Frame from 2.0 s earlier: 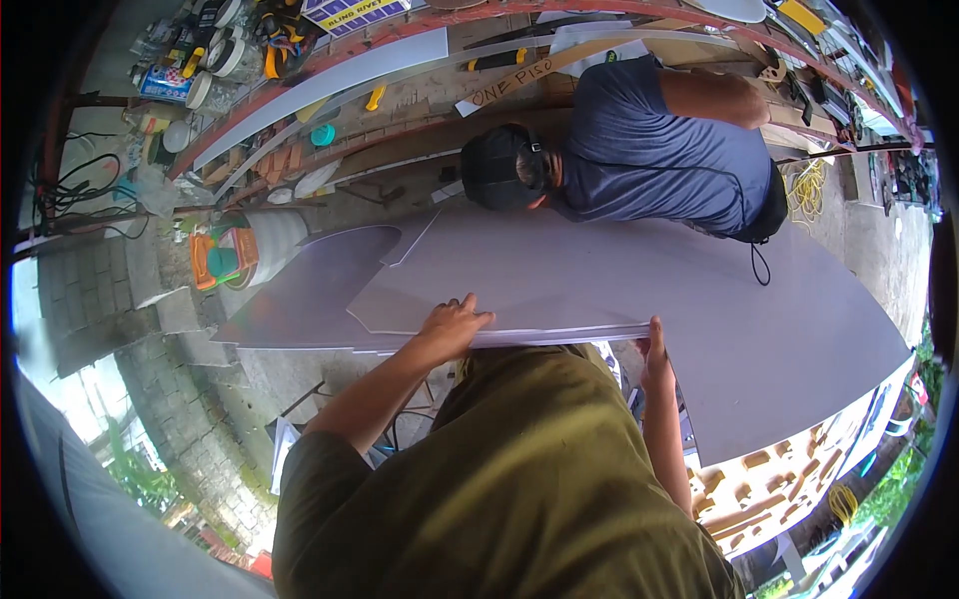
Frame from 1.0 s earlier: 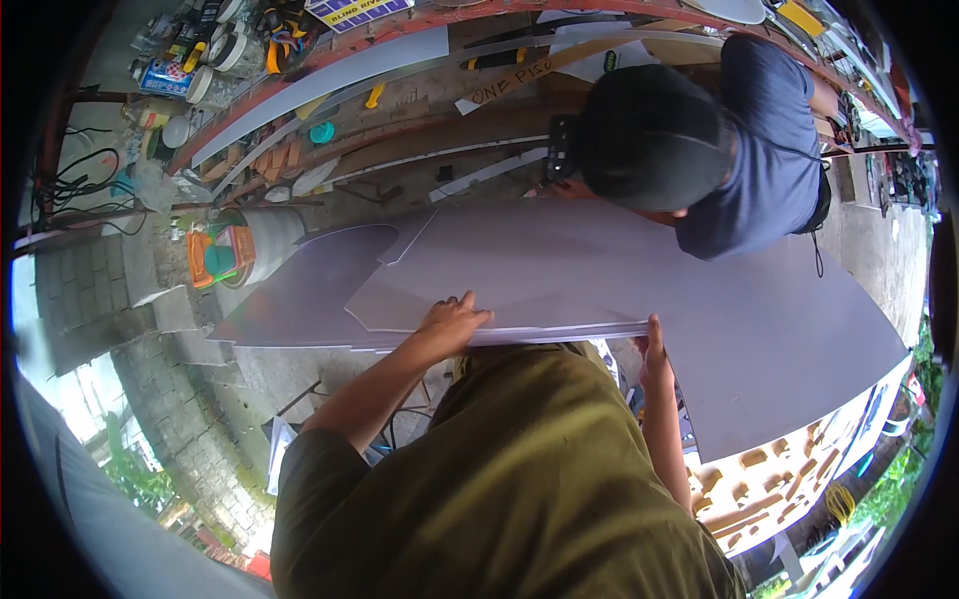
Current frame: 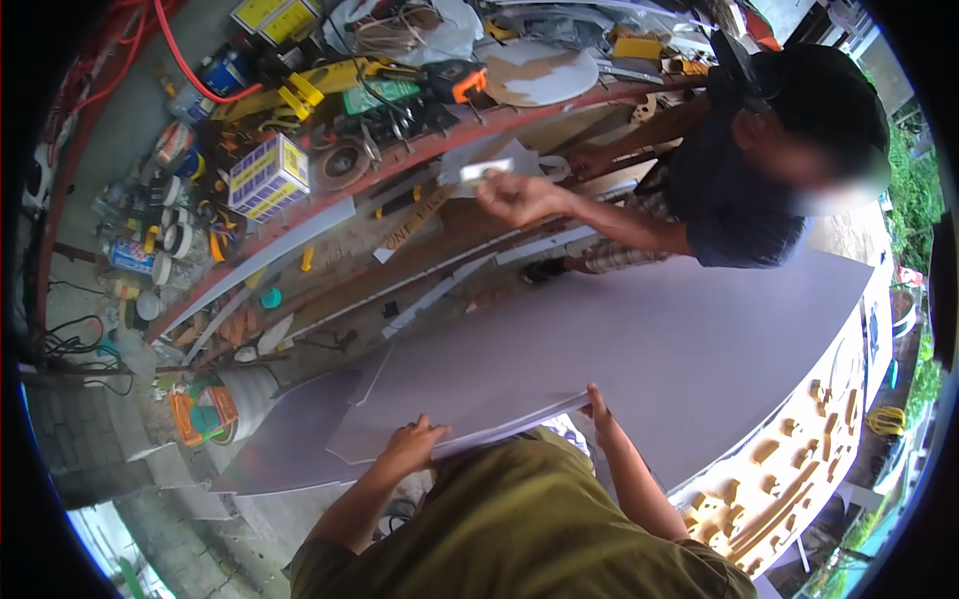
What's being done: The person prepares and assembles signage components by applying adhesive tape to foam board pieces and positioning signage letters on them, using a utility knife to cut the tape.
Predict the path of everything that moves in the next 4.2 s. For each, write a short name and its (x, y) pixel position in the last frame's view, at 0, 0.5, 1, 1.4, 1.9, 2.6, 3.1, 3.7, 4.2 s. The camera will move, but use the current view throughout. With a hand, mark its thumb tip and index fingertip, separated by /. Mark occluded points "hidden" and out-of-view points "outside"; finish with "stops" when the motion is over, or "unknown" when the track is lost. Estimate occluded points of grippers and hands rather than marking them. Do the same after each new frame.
large foam board sheets: (539, 352) (507, 365) (483, 365) (483, 357) (490, 349) (525, 346) (548, 302) stops
small tape roll: hidden (394, 360) (324, 289) (332, 253) (331, 258) stops
translucent plastic blade case: (485, 171) hidden hidden hidden hidden (456, 266) (510, 356) (510, 366) (527, 352)
left hand: (438, 462)/(446, 432) (414, 367)/(405, 349) (336, 286)/(325, 276) (340, 253)/(326, 243) (350, 246)/(340, 237) (442, 274)/(444, 267) (491, 336)/(495, 326) (493, 336)/(502, 332) (468, 308)/(476, 315)
right hand: (591, 383)/(573, 396) (593, 383)/(584, 395) (594, 386)/(584, 394) (595, 383)/(582, 390) (596, 383)/(583, 391) (585, 395)/(579, 408) (525, 357)/(535, 331) (523, 371)/(523, 368) (537, 362)/(522, 363)

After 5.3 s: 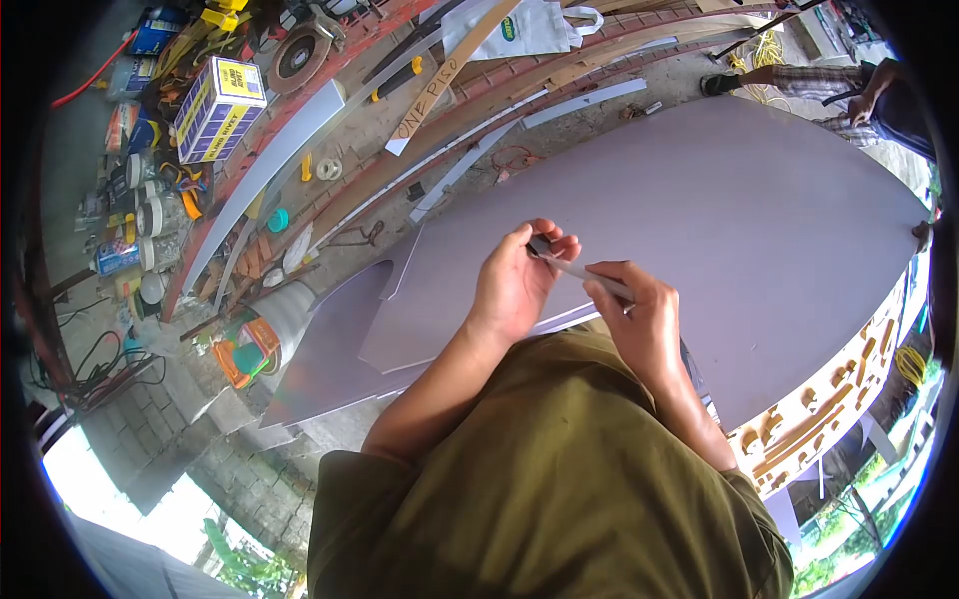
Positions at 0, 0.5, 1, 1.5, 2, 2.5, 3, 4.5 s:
translucent plastic blade case: (584, 274) (585, 248) (582, 241) (577, 235) (579, 233) (569, 248) stops
left hand: (525, 226)/(548, 227) (540, 234)/(535, 229) (539, 229)/(535, 220) (513, 216)/(500, 200) (513, 219)/(493, 199) (514, 225)/(495, 198) (476, 226)/(490, 179) (524, 238)/(532, 209)
right hand: (594, 287)/(598, 267) (613, 249)/(598, 254) (603, 244)/(590, 246) (601, 235)/(587, 238) (603, 233)/(588, 241) (599, 244)/(583, 252) (601, 239)/(585, 247) (588, 239)/(577, 247)

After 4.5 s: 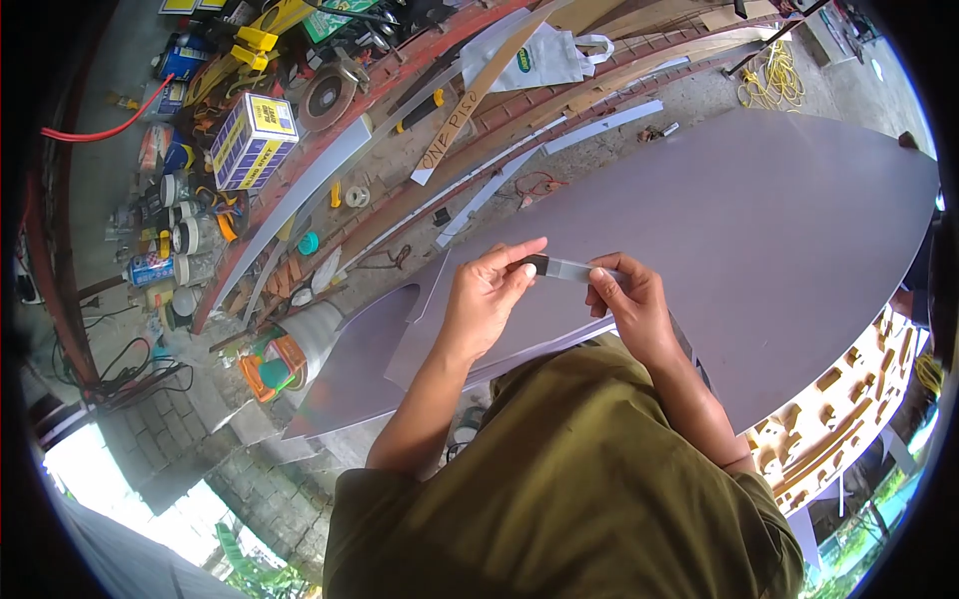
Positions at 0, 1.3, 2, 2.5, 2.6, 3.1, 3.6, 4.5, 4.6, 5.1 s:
large foam board sheets: (607, 225) (607, 225) (564, 209) (533, 189) (528, 186) (523, 162) (522, 164) (475, 195) stops
left hand: (535, 268)/(543, 240) (482, 259)/(464, 227) (493, 296)/(497, 266) (461, 233)/(460, 214) (457, 225)/(454, 208) (431, 175)/(424, 164) (428, 170)/(418, 154) (398, 339)/(390, 333) (406, 347)/(399, 341) (426, 346)/(423, 341)
right hand: (595, 268)/(586, 275) (664, 314)/(658, 313) (615, 211)/(611, 220) (563, 200)/(571, 182) (545, 198)/(552, 175) (546, 204)/(547, 184) (549, 180)/(543, 164) (392, 108)/(387, 100) (391, 106)/(386, 98) (379, 113)/(374, 106)

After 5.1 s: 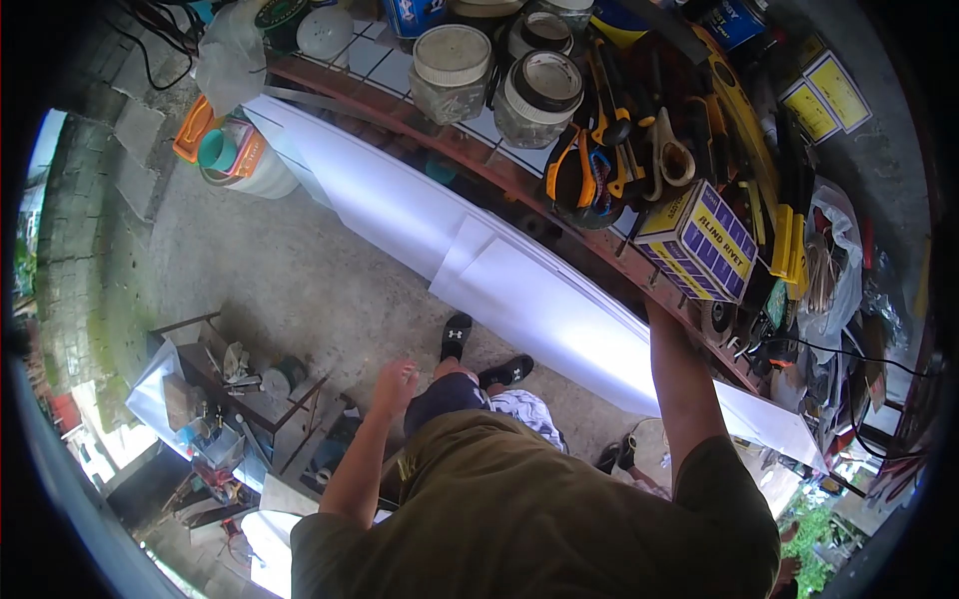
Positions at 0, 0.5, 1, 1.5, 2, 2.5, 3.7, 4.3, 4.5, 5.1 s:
yellow and black utility knife: hidden hidden hidden (633, 357) (670, 514) (651, 573) (679, 580) (710, 572) (727, 570) (728, 567)
left hand: (414, 375)/(413, 365) (413, 377)/(412, 367) (414, 374)/(413, 365) (549, 368)/(558, 349) (679, 529)/(685, 512) (652, 588)/(656, 577) (715, 548)/(711, 549) (685, 505)/(681, 497) (726, 504)/(726, 501) (722, 515)/(719, 514)
right hand: (632, 238)/(635, 226) (623, 230)/(626, 216) (646, 262)/(649, 249) (642, 389)/(638, 373) (660, 538)/(655, 526) (640, 586)/(633, 582) (677, 587)/(674, 584) (709, 579)/(708, 574) (728, 575)/(725, 573) (730, 570)/(728, 568)

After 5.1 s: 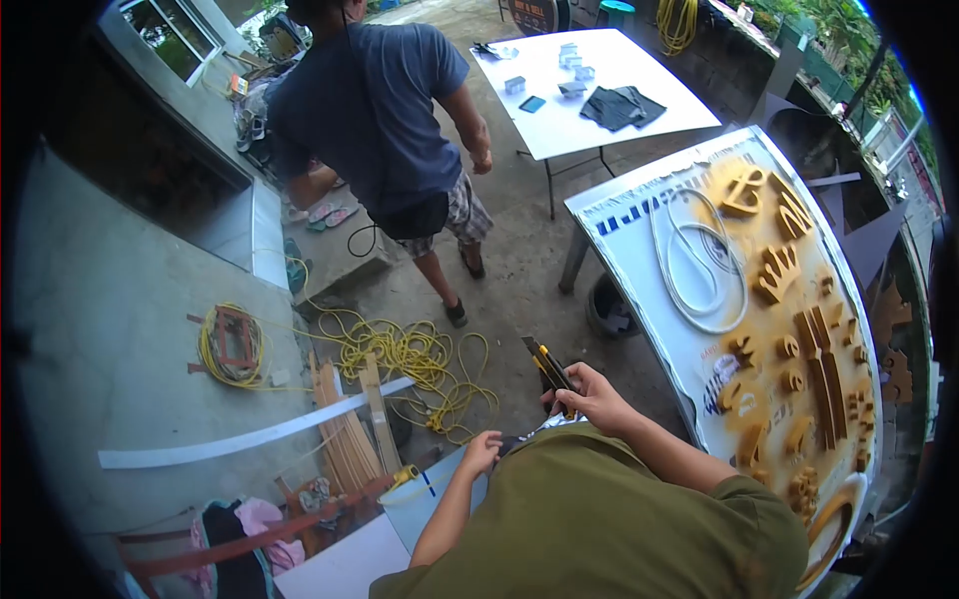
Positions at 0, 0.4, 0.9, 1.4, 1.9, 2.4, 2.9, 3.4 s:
yellow and black utility knife: (551, 371) (510, 220) (461, 133) (495, 89) (537, 54) (510, 41) (533, 28) (529, 13)
black-faced signage letter R: (514, 85) (514, 85) (514, 85) (514, 85) (514, 85) (518, 80) (516, 30) (514, 18)
left hand: (497, 449)/(499, 433) (449, 402)/(448, 396) (409, 258)/(411, 257) (455, 128)/(456, 126) (501, 85)/(500, 74) (507, 76)/(510, 72) (509, 21)/(512, 22) (507, 5)/(519, 10)
right hand: (559, 392)/(557, 381) (515, 237)/(510, 225) (461, 142)/(461, 129) (491, 94)/(497, 88) (529, 57)/(539, 55) (500, 41)/(514, 43) (526, 25)/(531, 32) (517, 10)/(526, 18)

